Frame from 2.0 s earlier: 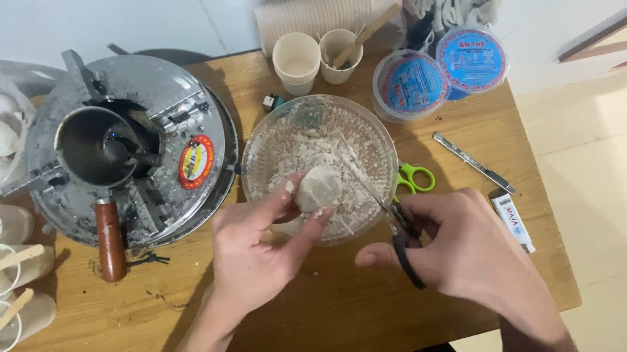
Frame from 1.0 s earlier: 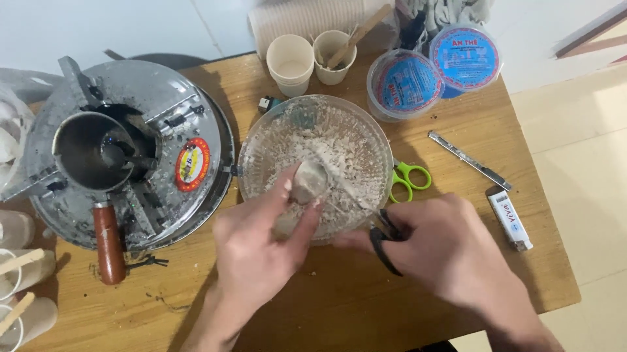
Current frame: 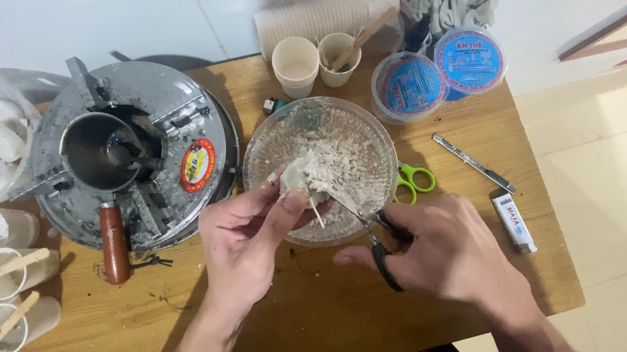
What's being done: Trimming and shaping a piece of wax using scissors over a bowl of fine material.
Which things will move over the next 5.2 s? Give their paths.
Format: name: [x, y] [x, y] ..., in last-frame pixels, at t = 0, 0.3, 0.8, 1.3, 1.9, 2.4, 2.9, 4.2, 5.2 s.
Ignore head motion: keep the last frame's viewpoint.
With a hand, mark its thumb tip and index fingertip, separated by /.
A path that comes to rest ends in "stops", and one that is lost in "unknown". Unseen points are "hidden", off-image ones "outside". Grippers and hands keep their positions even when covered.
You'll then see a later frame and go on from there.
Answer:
white wax piece with wick: [304, 181] [298, 174] [305, 171] [303, 178] [312, 189] [327, 193] [311, 176] [308, 184] [344, 197]
black-handled scissors: [367, 224] [361, 223] [359, 211] [358, 224] [375, 204] [373, 206] [371, 212] [365, 240] [380, 241]
left hand: [302, 196]/[311, 183] [297, 190]/[309, 189] [309, 190]/[307, 167] [310, 201]/[291, 173] [297, 189]/[318, 186] [302, 194]/[320, 200] [295, 182]/[313, 193] [304, 198]/[287, 177] [347, 222]/[326, 184]
right hand: [341, 263]/[413, 247] [339, 256]/[406, 248] [329, 253]/[398, 244] [331, 255]/[393, 251] [352, 245]/[415, 223] [348, 236]/[414, 223] [351, 242]/[417, 241] [333, 269]/[412, 274] [348, 266]/[429, 266]

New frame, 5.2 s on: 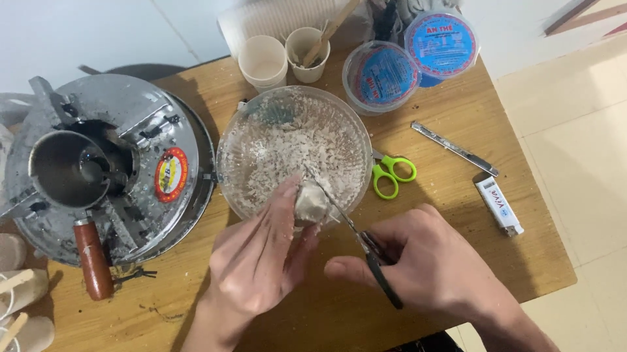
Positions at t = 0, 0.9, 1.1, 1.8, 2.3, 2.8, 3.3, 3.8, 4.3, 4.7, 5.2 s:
white wax piece with wick: [312, 201] [305, 204] [292, 198] [279, 188] [303, 204] [291, 191] [297, 201] [301, 208] [291, 190] [285, 195] [287, 196]
black-handled scissors: [361, 240] [351, 248] [346, 249] [358, 226] [350, 226] [344, 219] [347, 222] [350, 232] [343, 216] [354, 230] [341, 229]
left hand: [317, 226]/[291, 190] [303, 226]/[279, 194] [296, 212]/[271, 191] [277, 205]/[254, 183] [299, 222]/[282, 196] [295, 207]/[273, 187] [301, 220]/[271, 195] [302, 227]/[279, 196] [299, 208]/[270, 185] [285, 216]/[252, 192] [284, 213]/[266, 188]
right hand: [330, 268]/[410, 262] [317, 296]/[393, 277] [314, 289]/[391, 279] [323, 266]/[397, 263] [319, 273]/[385, 247] [323, 256]/[402, 261] [317, 280]/[387, 254] [323, 282]/[408, 254] [322, 248]/[385, 244] [318, 283]/[396, 255] [314, 275]/[403, 262]

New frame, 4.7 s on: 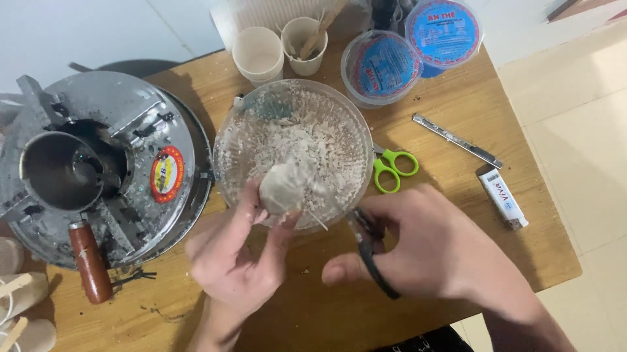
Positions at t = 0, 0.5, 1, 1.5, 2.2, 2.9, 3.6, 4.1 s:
white wax piece with wick: [283, 189] [285, 190] [269, 175] [288, 191] [288, 174] [285, 187] [278, 176] [286, 191]
black-handled scissors: [355, 223] [342, 223] [346, 216] [348, 220] [340, 209] [343, 219] [356, 207] [346, 223]
left hand: [283, 211]/[248, 187] [283, 207]/[263, 182] [268, 201]/[240, 175] [294, 215]/[263, 186] [294, 191]/[270, 166] [289, 206]/[261, 180] [268, 201]/[250, 180] [290, 214]/[261, 186]
right hand: [319, 278]/[398, 248] [315, 269]/[406, 255] [314, 253]/[402, 243] [311, 276]/[393, 246] [316, 241]/[390, 249] [306, 274]/[392, 247] [321, 248]/[413, 246] [311, 277]/[396, 254]

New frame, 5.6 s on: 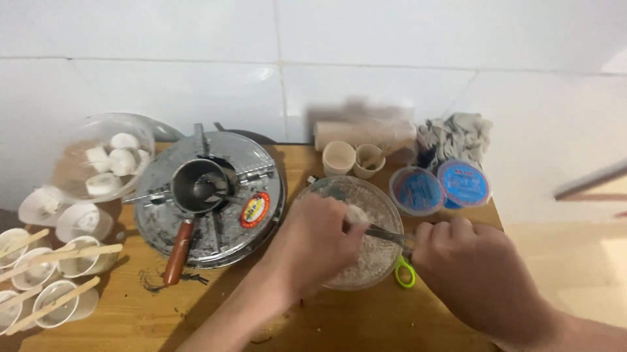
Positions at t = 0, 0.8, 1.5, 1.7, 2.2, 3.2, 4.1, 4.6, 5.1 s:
white wax piece with wick: [357, 216] [334, 200] [325, 216] [318, 233] [320, 233] [313, 240] [310, 241] [306, 241] [307, 246]
black-handled scissors: [402, 240] [428, 263] [376, 217] [370, 223] [377, 234] [374, 191] [382, 234] [399, 234] [394, 222]
left hand: [363, 222]/[336, 254] [332, 219]/[324, 200] [321, 225]/[303, 230] [318, 245]/[292, 253] [314, 239]/[297, 244] [315, 251]/[303, 248] [314, 250]/[288, 258] [309, 251]/[285, 261] [310, 254]/[290, 263]
right hand: [454, 242]/[442, 263] [412, 288]/[456, 279] [394, 229]/[402, 208] [397, 230]/[398, 211] [408, 236]/[409, 226] [396, 166]/[414, 181] [397, 227]/[419, 214] [430, 236]/[428, 203] [444, 200]/[428, 210]

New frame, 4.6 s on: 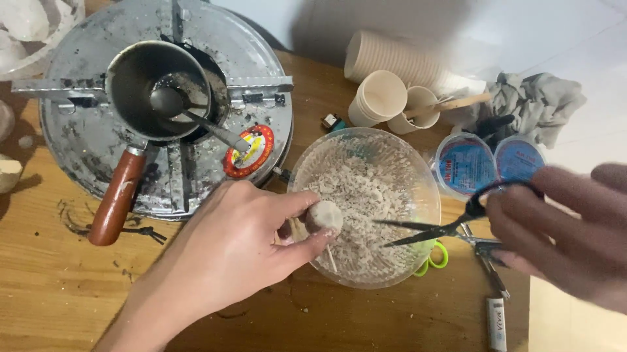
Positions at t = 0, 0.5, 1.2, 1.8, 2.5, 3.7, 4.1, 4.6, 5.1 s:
white wax piece with wick: [324, 218] [326, 226] [330, 229] [331, 231] [390, 235] [464, 242] [436, 220] [414, 177] [486, 231]
black-handled scissors: [448, 230] [433, 206] [436, 185] [412, 213] [451, 215] [488, 222] [491, 222] [505, 229] [506, 221]
left hand: [327, 234]/[289, 240] [329, 241]/[297, 246] [333, 246]/[312, 249] [331, 250]/[320, 235] [395, 269]/[397, 246] [478, 256]/[420, 274] [448, 227]/[387, 262] [430, 188]/[395, 212] [504, 239]/[467, 267]
right hand: [494, 244]/[509, 201] [515, 195]/[491, 204] [465, 217]/[493, 160] [432, 252]/[480, 179] [490, 241]/[537, 228] [581, 224]/[574, 255] [528, 248]/[595, 249] [526, 253]/[609, 245] [530, 245]/[606, 214]

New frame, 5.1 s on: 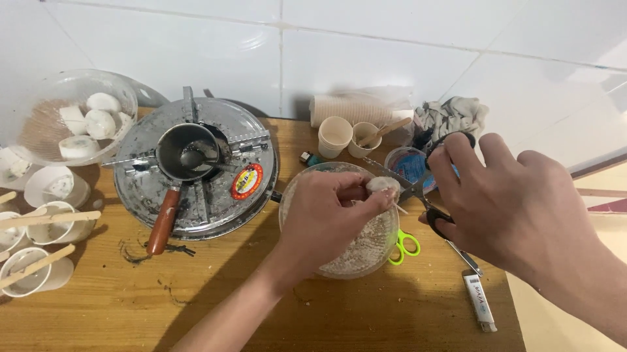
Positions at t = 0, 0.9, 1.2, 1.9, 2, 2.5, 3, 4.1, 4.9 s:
white wax piece with wick: [383, 189] [381, 223] [343, 185] [356, 194] [384, 217] [365, 200] [355, 193] [353, 214] [344, 190]
black-handled scissors: [416, 191] [430, 242] [418, 260] [418, 245] [420, 239] [419, 235] [419, 241] [384, 252] [389, 250]
left hand: [393, 191]/[380, 214] [384, 238]/[371, 210] [343, 196]/[337, 192] [359, 205]/[349, 195] [384, 221]/[380, 224] [366, 210]/[361, 210] [358, 211]/[346, 188] [346, 226]/[347, 211] [342, 206]/[343, 187]
right hand: [440, 205]/[462, 169] [452, 264]/[442, 294] [427, 288]/[435, 308] [447, 262]/[421, 296] [462, 253]/[438, 302] [467, 234]/[424, 279] [471, 238]/[424, 291] [368, 297]/[413, 279] [368, 271]/[416, 278]

